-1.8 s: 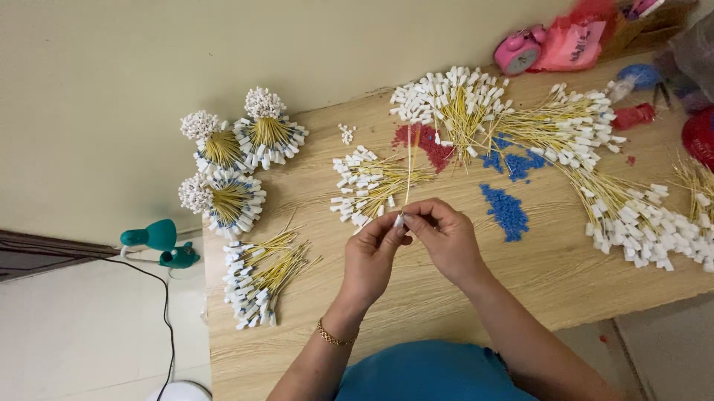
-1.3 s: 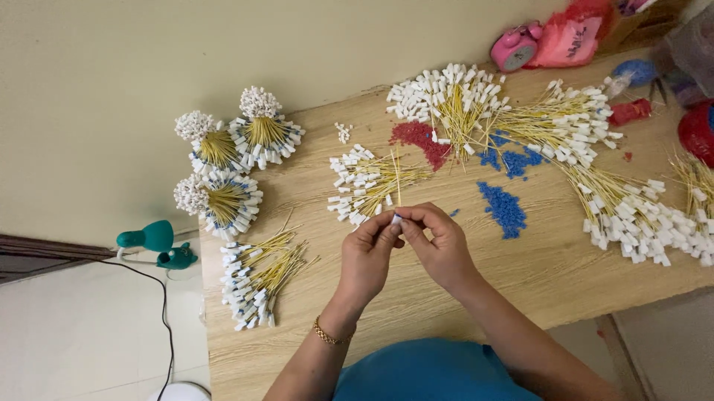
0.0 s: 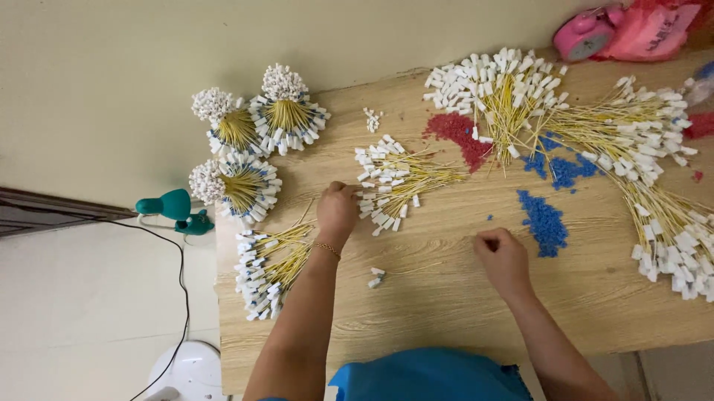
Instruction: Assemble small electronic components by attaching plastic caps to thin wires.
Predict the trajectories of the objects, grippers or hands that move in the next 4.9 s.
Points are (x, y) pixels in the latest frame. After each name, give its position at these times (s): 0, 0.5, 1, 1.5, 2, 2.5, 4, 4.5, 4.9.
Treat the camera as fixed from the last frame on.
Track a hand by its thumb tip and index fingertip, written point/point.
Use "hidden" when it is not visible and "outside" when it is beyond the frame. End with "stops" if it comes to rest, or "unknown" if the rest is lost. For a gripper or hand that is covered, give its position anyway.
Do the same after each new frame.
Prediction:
yellow wire with white connector: hidden (363, 195) (460, 211) (450, 214) (450, 221) (409, 249) hidden hidden hidden
yellow wire with white connector: hidden hidden hidden hidden hidden hidden (448, 188) (436, 203) (400, 246)
left hand: (354, 196)/(356, 189) (347, 196)/(349, 188) (427, 249)/(431, 233) (435, 260)/(433, 238) (433, 256)/(433, 236) (388, 262)/(390, 251) (430, 260)/(431, 244) (416, 247)/(420, 237) (382, 268)/(377, 253)
right hand: (475, 240)/(481, 239) (452, 227)/(447, 220) (443, 245)/(439, 237) (449, 252)/(444, 243) (446, 262)/(440, 243) (457, 232)/(456, 224) (435, 253)/(430, 243) (434, 261)/(421, 241) (537, 229)/(548, 214)

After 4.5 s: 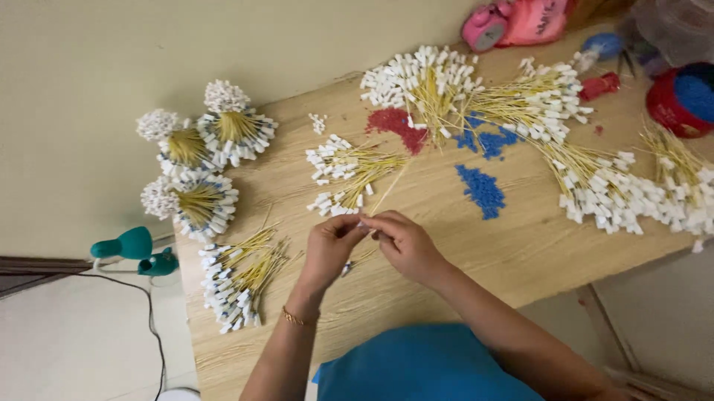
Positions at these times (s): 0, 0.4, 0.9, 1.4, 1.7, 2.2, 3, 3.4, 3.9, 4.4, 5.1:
yellow wire with white connector: (385, 197) (365, 247) (364, 254) (364, 254) (364, 254) (364, 254) (364, 254) hidden hidden hidden hidden
yellow wire with white connector: hidden hidden hidden hidden hidden hidden hidden (383, 176) (399, 200) (393, 203) (363, 248)
left hand: (364, 227)/(368, 219) (346, 261)/(340, 250) (335, 233)/(333, 229) (343, 233)/(339, 226) (356, 221)/(347, 215) (321, 203)/(317, 195) (333, 208)/(326, 206) (366, 211)/(361, 200) (388, 241)/(383, 227) (384, 234)/(382, 222) (343, 263)/(340, 253)
right hand: (383, 237)/(367, 220) (476, 206)/(482, 192) (451, 200)/(451, 193) (434, 214)/(439, 211) (418, 224)/(423, 221) (419, 217)/(416, 214) (413, 223)/(412, 220) (392, 215)/(391, 209) (388, 231)/(387, 226) (386, 233)/(379, 222) (424, 207)/(430, 198)

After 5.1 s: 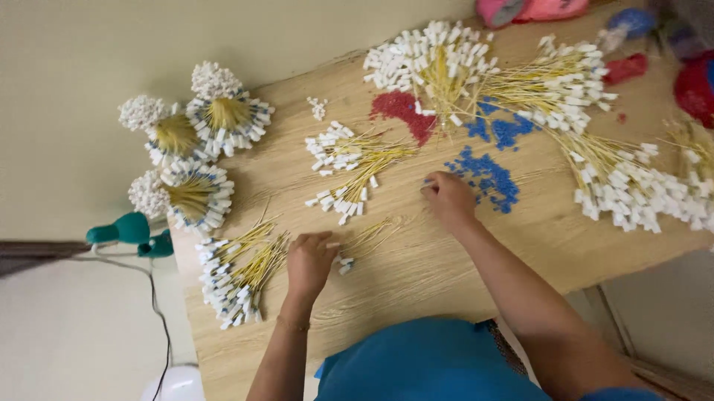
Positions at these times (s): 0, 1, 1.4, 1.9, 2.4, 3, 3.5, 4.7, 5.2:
yellow wire with white connector: hidden (347, 182) (352, 190) (371, 197) (376, 207) (371, 205) (352, 240) hidden hidden
yellow wire with white connector: hidden hidden hidden hidden hidden hidden hidden (358, 177) (394, 196)
small blue plastic cap: hidden (399, 194) (390, 217) (372, 232) hidden hidden hidden hidden hidden
left hand: (336, 252)/(333, 242) (329, 199)/(324, 197) (342, 226)/(351, 218) (363, 245)/(368, 233) (364, 246)/(369, 233) (354, 236)/(357, 225) (331, 257)/(331, 247) (342, 192)/(338, 184) (379, 247)/(374, 242)
right hand: (423, 190)/(430, 181) (407, 195)/(397, 189) (398, 213)/(382, 209) (383, 233)/(377, 226) (369, 243)/(366, 232) (365, 247)/(357, 232) (442, 198)/(448, 196) (404, 217)/(400, 210) (387, 232)/(384, 226)

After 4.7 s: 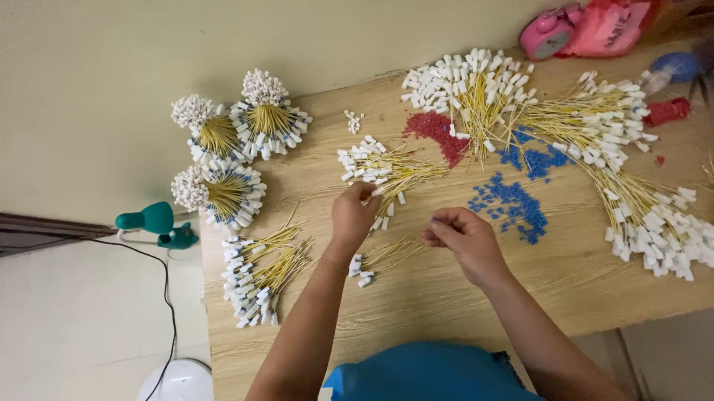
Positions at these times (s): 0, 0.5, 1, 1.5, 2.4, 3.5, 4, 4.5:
yellow wire with white connector: (395, 184) (438, 199) (440, 208) (439, 214) (381, 251) hidden hidden hidden
left hand: (378, 196)/(374, 188) (416, 247)/(412, 241) (418, 255)/(420, 235) (410, 246)/(415, 231) (359, 253)/(356, 239) (355, 207)/(357, 200) (380, 232)/(386, 218) (412, 260)/(421, 243)
right hand: (437, 224)/(434, 218) (426, 233)/(424, 226) (429, 245)/(426, 237) (421, 247)/(418, 232) (469, 212)/(474, 209) (476, 204)/(475, 201) (429, 231)/(423, 223) (427, 252)/(423, 246)

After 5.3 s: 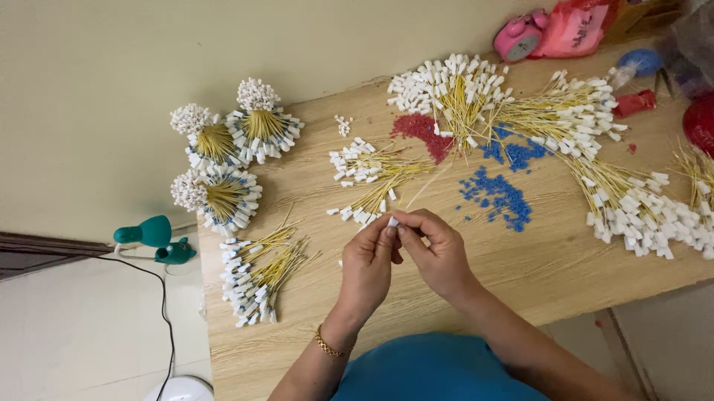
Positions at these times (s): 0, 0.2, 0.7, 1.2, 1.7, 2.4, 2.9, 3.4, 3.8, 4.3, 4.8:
yellow wire with white connector: (418, 195) (408, 201) (371, 243) hidden hidden hidden hidden hidden hidden hidden hidden
yellow wire with white connector: hidden hidden hidden (355, 206) (380, 183) (404, 198) (406, 197) (374, 244) hidden hidden hidden
yellow wire with white connector: hidden hidden hidden hidden hidden hidden hidden hidden hidden (370, 202) (409, 187)
left hand: (393, 229)/(403, 218) (383, 231)/(392, 224) (346, 243)/(344, 235) (333, 214)/(333, 208) (374, 218)/(376, 209) (395, 234)/(396, 219) (394, 231)/(395, 220) (353, 257)/(349, 249) (345, 216)/(344, 206) (350, 206)/(345, 200) (393, 229)/(397, 219)
right hand: (402, 232)/(394, 217) (396, 236)/(389, 222) (451, 209)/(455, 206) (439, 204)/(441, 203) (401, 217)/(396, 211) (400, 226)/(396, 218) (401, 231)/(397, 223) (464, 224)/(468, 219) (457, 222)/(463, 223) (427, 213)/(425, 208) (405, 218)/(401, 213)

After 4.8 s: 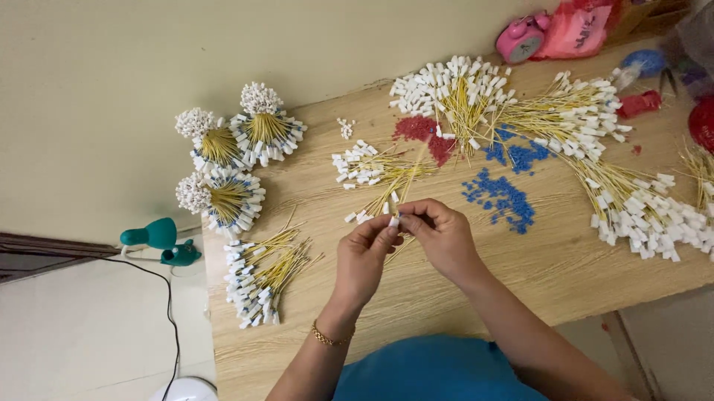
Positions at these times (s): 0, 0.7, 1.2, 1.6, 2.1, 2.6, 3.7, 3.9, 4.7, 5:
yellow wire with white connector: (407, 187) (408, 194) (377, 243) hidden hidden hidden hidden hidden hidden hidden
yellow wire with white connector: hidden hidden hidden hidden (373, 200) (397, 187) (391, 195) (391, 196) (384, 201) (371, 218)
left hand: (392, 229)/(396, 220) (394, 227)/(394, 218) (354, 256)/(352, 253) (354, 225)/(346, 216) (354, 213)/(360, 212) (382, 228)/(385, 217) (394, 232)/(395, 221) (389, 231)/(390, 221) (377, 230)/(381, 222) (350, 251)/(350, 246)
right hand: (404, 218)/(400, 213) (401, 230)/(394, 218) (441, 214)/(443, 211) (452, 200)/(458, 201) (434, 201)/(430, 196) (399, 215)/(397, 210) (398, 223)/(392, 215) (399, 229)/(389, 217) (389, 234)/(382, 218) (446, 207)/(453, 203)

